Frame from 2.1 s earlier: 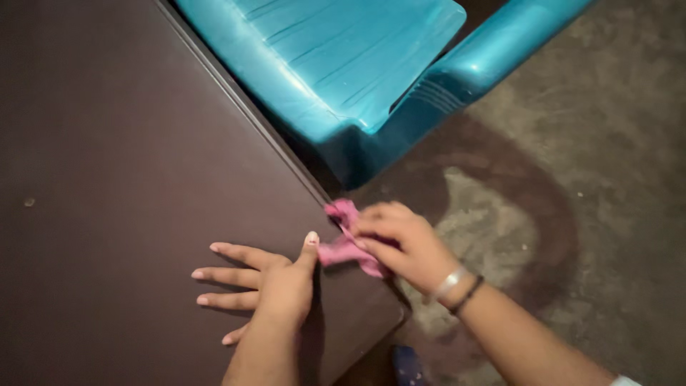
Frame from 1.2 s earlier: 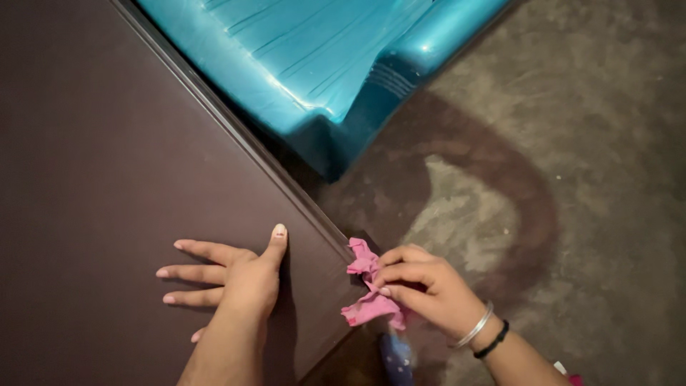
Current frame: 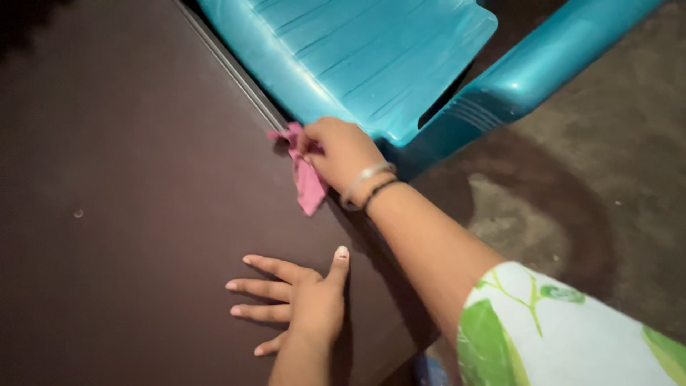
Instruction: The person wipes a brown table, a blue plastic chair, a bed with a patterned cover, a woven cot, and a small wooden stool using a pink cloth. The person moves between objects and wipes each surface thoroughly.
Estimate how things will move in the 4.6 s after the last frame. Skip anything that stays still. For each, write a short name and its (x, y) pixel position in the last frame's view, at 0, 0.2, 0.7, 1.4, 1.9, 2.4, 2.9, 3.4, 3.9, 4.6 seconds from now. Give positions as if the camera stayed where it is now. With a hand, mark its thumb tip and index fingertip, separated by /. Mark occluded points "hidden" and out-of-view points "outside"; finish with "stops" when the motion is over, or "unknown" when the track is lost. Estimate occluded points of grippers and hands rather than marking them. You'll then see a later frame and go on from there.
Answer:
pink cloth: (304, 168) (282, 148) (285, 162) (226, 99) (216, 80) (274, 130) (264, 108) (199, 29) (233, 72) (222, 39)
left hand: (348, 248)/(245, 263) (345, 248)/(243, 265) (352, 250)/(249, 269) (328, 236)/(230, 241) (295, 201)/(188, 176) (230, 114)/(138, 128) (246, 123)/(150, 130) (250, 123)/(155, 131) stops
right hand: (306, 159)/(304, 151) (283, 131)/(283, 125) (289, 180)/(283, 147) (220, 108)/(223, 74) (223, 99)/(225, 70) (291, 149)/(269, 131) (269, 116)/(260, 105) (208, 38)/(187, 20) (255, 89)/(225, 58) (241, 64)/(206, 40)

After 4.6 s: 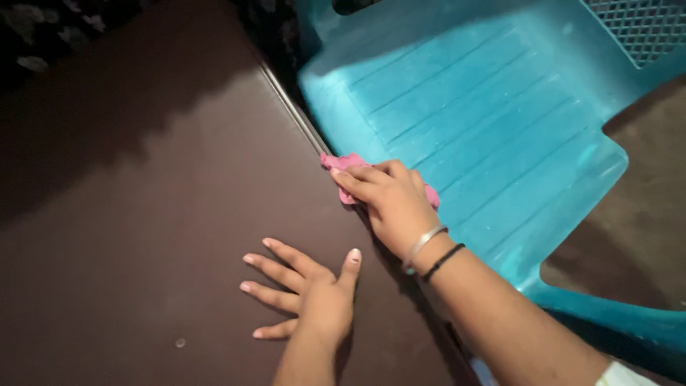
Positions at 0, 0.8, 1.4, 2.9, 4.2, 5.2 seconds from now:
pink cloth: (349, 174) (376, 228) (446, 234) (283, 186) (273, 91) (304, 321)
left hand: (363, 253)/(268, 247) (357, 255)/(261, 248) (358, 254)/(263, 249) (358, 251)/(276, 249) (367, 244)/(269, 238) (244, 343)/(193, 327)
right hand: (364, 197)/(335, 175) (399, 249)/(371, 216) (379, 225)/(359, 199) (292, 255)/(273, 231) (285, 133)/(303, 75) (337, 200)/(338, 171)

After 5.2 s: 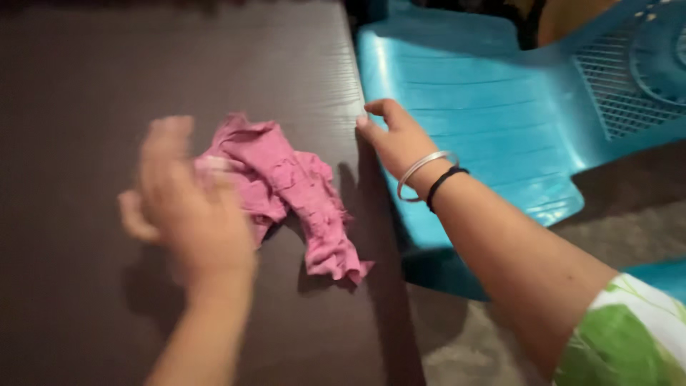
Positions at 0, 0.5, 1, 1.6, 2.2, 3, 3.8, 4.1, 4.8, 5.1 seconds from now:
pink cloth: (281, 191) (272, 123) outside outside outside (304, 60) outside outside (298, 79) (295, 86)
left hand: (223, 177)/(190, 134) (327, 155)/(315, 96) (352, 20)/outside outside outside (353, 85)/(343, 47) outside outside (337, 95)/(331, 71) (339, 115)/(330, 79)
right hand: (354, 120)/(362, 108) (342, 112)/(360, 75) (334, 115)/(365, 74) (332, 128)/(364, 80) (336, 116)/(363, 76) (329, 123)/(358, 77) (338, 121)/(360, 77) (338, 108)/(359, 67) (345, 100)/(359, 62) (347, 98)/(357, 62)

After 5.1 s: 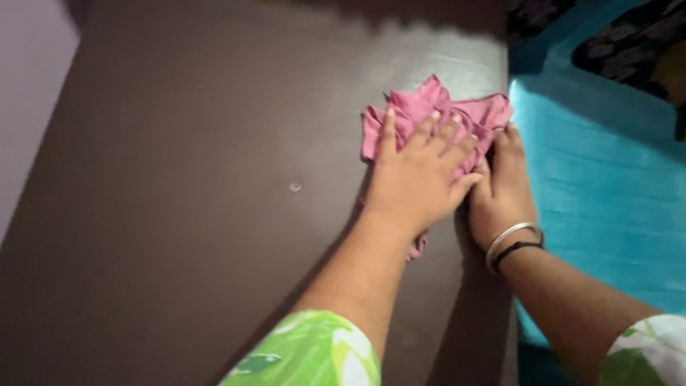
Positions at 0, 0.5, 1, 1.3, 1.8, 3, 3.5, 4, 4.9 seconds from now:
pink cloth: (431, 134) (71, 197) (330, 215) (405, 224) (54, 367) (196, 362) outside outside outside
left hand: (471, 176)/(469, 136) (108, 186)/(76, 149) (391, 239)/(366, 193) (461, 285)/(451, 234) (125, 379)/(84, 328) outside/(225, 357) outside outside outside
right hand: (481, 159)/(501, 126) (475, 151)/(496, 123) (471, 144)/(493, 116) (469, 136)/(493, 109) (458, 135)/(473, 108) outside/(461, 351) outside/(463, 348) outside/(440, 352) outside

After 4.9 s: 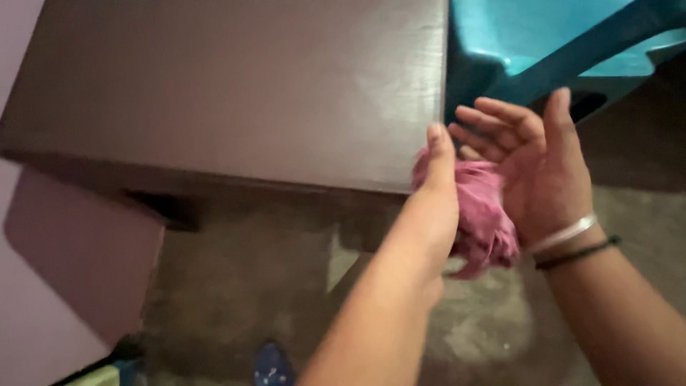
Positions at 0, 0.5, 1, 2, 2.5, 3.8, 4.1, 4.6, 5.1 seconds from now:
pink cloth: (474, 209) (374, 145) (368, 113) (238, 141) (401, 189) (387, 239) (410, 190) (391, 256) (401, 205)
left hand: (431, 132)/(459, 159) (235, 116)/(199, 77) (136, 91)/(114, 61) (114, 81)/(72, 70) (423, 120)/(410, 81) (422, 148)/(431, 114) (417, 149)/(425, 116) (422, 149)/(429, 116) (422, 148)/(427, 116)
right hand: (567, 100)/(482, 110) (376, 141)/(399, 132) (322, 100)/(368, 49) (244, 205)/(216, 136) (387, 208)/(404, 177) (396, 235)/(380, 240) (399, 215)/(403, 200) (381, 218)/(377, 212) (411, 198)/(395, 186)

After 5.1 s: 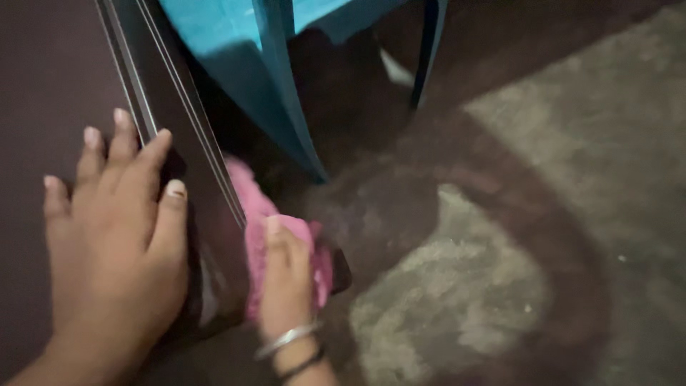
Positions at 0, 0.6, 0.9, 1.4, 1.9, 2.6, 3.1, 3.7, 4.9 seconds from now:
pink cloth: (279, 241) (346, 247) (342, 280) outside (214, 9) (232, 19) (103, 38) (166, 56) (244, 15)
left hand: (175, 186)/(158, 135) (186, 188)/(165, 133) (178, 196)/(153, 136) (157, 203)/(134, 138) (135, 197)/(107, 132) (101, 185)/(73, 122) (93, 185)/(46, 106) (166, 48)/(206, 113) (246, 21)/(252, 58)
right hand: (277, 229)/(261, 222) (335, 255)/(331, 257) (339, 245)/(337, 245) (147, 49)/outside (190, 69)/(195, 32) (218, 67)/(203, 15) (112, 47)/(129, 39) outside/(180, 21) outside

